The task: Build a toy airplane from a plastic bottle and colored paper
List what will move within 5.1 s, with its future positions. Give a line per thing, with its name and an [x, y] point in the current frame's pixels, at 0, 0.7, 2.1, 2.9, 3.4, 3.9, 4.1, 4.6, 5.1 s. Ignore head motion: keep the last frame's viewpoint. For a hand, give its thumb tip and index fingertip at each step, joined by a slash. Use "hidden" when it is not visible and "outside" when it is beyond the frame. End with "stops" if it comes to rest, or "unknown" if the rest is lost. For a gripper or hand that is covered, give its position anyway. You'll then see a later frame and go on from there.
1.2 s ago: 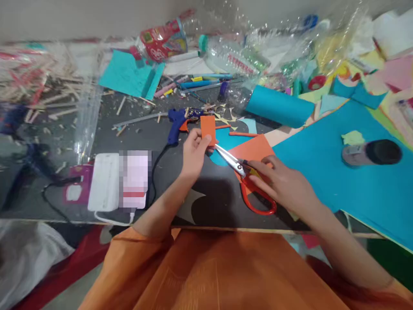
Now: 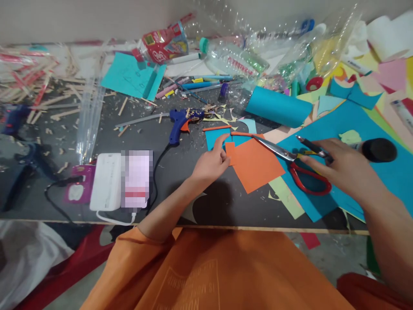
black pen: [315, 148] [273, 145] [255, 153] [255, 153] [263, 149] [262, 156] stops
left hand: [225, 160]/[228, 140] [228, 166]/[235, 161] [232, 171]/[233, 166] [232, 171]/[231, 165] [236, 174]/[237, 167] stops
right hand: [302, 155]/[302, 148] [241, 135]/[246, 139] [228, 150]/[233, 157] [229, 149]/[235, 156] [236, 147]/[236, 147] [236, 154]/[237, 159] [233, 154]/[234, 160] stops

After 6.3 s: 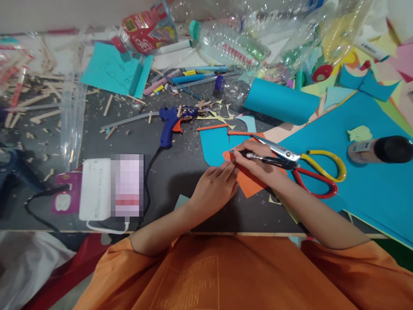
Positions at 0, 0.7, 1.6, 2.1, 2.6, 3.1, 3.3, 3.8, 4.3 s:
black pen: [261, 158] [276, 142] [271, 143] [273, 140] [275, 138] [275, 139] [271, 139] [272, 139] [272, 163]
left hand: [235, 180]/[238, 168] [236, 180]/[237, 174] [235, 179]/[236, 174] [235, 179]/[236, 174] [234, 179]/[235, 174] [234, 179]/[235, 174] [235, 179]/[235, 175] [235, 179]/[235, 174] [230, 174]/[230, 178]
right hand: [232, 152]/[238, 160] [239, 142]/[253, 153] [237, 146]/[252, 153] [240, 146]/[256, 153] [242, 146]/[256, 152] [241, 145]/[256, 152] [240, 147]/[256, 151] [241, 147]/[257, 151] [238, 145]/[234, 152]

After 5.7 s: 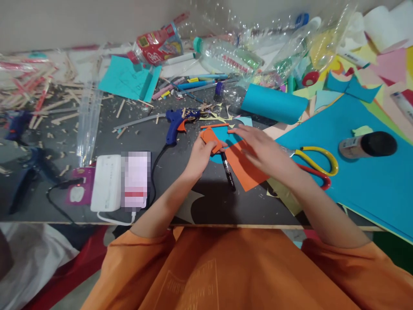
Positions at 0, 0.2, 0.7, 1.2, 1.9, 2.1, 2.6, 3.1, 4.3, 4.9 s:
scissors with red and yellow handles: [296, 157] [291, 155] [297, 161] [278, 166] [244, 175] [244, 175] [244, 175] [247, 175] [258, 178] [257, 177]
small orange paper piece: [210, 140] [213, 138] [219, 146] [218, 148] [220, 149] [219, 149] [221, 150] [221, 151] [219, 149] [220, 144]
left hand: [216, 142]/[217, 137] [218, 140]/[218, 135] [221, 138]/[225, 150] [223, 137]/[218, 152] [221, 140]/[220, 154] [221, 140]/[220, 154] [223, 142]/[220, 158] [224, 142]/[221, 156] [224, 142]/[215, 153] [221, 140]/[220, 156]
right hand: [247, 150]/[231, 134] [298, 165]/[285, 149] [299, 167]/[293, 156] unknown

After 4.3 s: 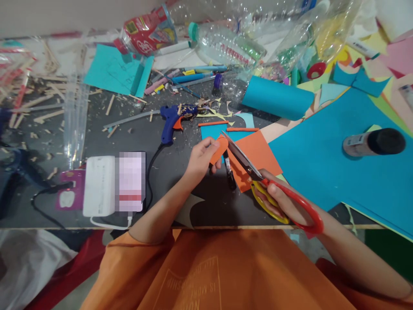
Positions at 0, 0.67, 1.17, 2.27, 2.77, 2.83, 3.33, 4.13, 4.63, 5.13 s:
scissors with red and yellow handles: [259, 179] [259, 178] hidden [260, 184] [260, 185] [260, 185] [260, 184] [297, 173] [301, 148] [300, 144]
small orange paper piece: [219, 149] [219, 143] [220, 148] [216, 146] [214, 147] [214, 147] [214, 146] [212, 140] [206, 141] [205, 141]
left hand: [224, 141]/[215, 153] [220, 139]/[220, 156] [222, 145]/[222, 160] [216, 141]/[213, 153] [214, 141]/[212, 150] [214, 140]/[212, 150] [214, 139]/[211, 151] [216, 141]/[214, 136] [209, 142]/[207, 129] [206, 135]/[211, 128]
right hand: [266, 185]/[253, 190] [278, 183]/[257, 193] unknown

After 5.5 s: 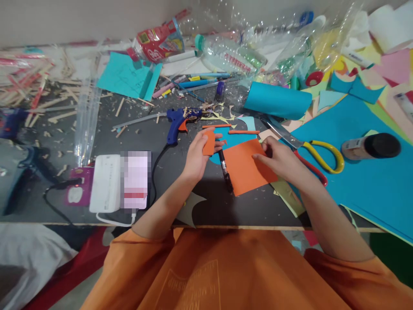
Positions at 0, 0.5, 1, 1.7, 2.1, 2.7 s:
small orange paper piece: [208, 142] [210, 144] [209, 136] [213, 135] [218, 139] [222, 141]
large orange paper sheet: [249, 166] [265, 136] [251, 147] [255, 147] [251, 150] [248, 154]
left hand: [207, 135]/[213, 131] [213, 137]/[209, 138] [212, 140]/[206, 137] [212, 134]/[204, 133] [220, 138]/[210, 138] [213, 133]/[212, 150]
right hand: [251, 155]/[263, 153] [282, 119]/[285, 116] [265, 134]/[264, 130] [271, 131]/[269, 131] [266, 134]/[264, 134] [263, 142]/[261, 139]

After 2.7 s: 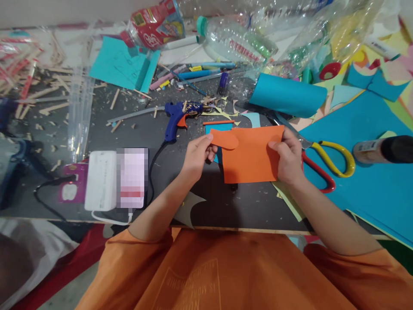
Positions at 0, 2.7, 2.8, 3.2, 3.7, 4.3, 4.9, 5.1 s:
small orange paper piece: [225, 139] [234, 140] [233, 141] [229, 144] [235, 159] [237, 161] [243, 166] [245, 170]
large orange paper sheet: [252, 155] [251, 158] [251, 158] [243, 162] [238, 182] [236, 181] [241, 191] [243, 192]
left hand: [214, 131]/[213, 149] [223, 141]/[219, 155] unknown
right hand: [268, 142]/[267, 138] [267, 145]/[265, 139] [267, 144]/[265, 139] [259, 150]/[260, 147] [242, 163]/[243, 166] [241, 167]/[254, 170] [241, 162]/[240, 166] [240, 167]/[237, 169]

